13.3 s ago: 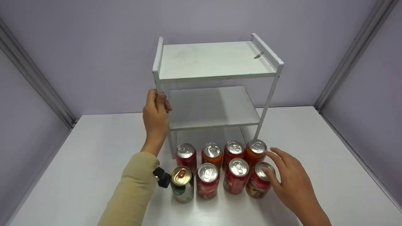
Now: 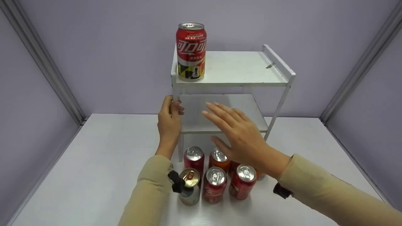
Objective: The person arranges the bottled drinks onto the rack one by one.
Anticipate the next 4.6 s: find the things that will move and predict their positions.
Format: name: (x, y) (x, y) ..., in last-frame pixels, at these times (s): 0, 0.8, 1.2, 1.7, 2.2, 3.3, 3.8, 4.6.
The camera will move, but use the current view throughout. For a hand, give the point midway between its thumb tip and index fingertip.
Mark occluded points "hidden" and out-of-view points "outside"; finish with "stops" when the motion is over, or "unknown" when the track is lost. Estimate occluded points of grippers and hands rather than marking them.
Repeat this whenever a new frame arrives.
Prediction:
red Coca-Cola can: (242, 182) (242, 182) (242, 182) (242, 182) (242, 183) (242, 185) (248, 187) (252, 163)
right hand: (208, 125) (227, 174) (235, 180) (240, 182) (235, 183) (236, 185) (242, 185) (242, 160)

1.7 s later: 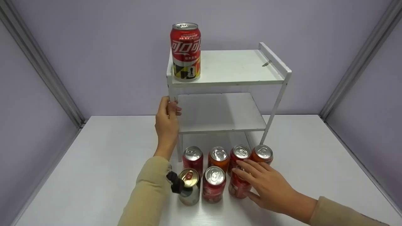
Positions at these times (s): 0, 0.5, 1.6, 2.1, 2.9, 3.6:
red Coca-Cola can: (240, 183) (240, 182) (240, 184) (246, 185) (248, 162) (238, 123)
right hand: (239, 181) (234, 182) (235, 184) (241, 183) (240, 158) (232, 120)

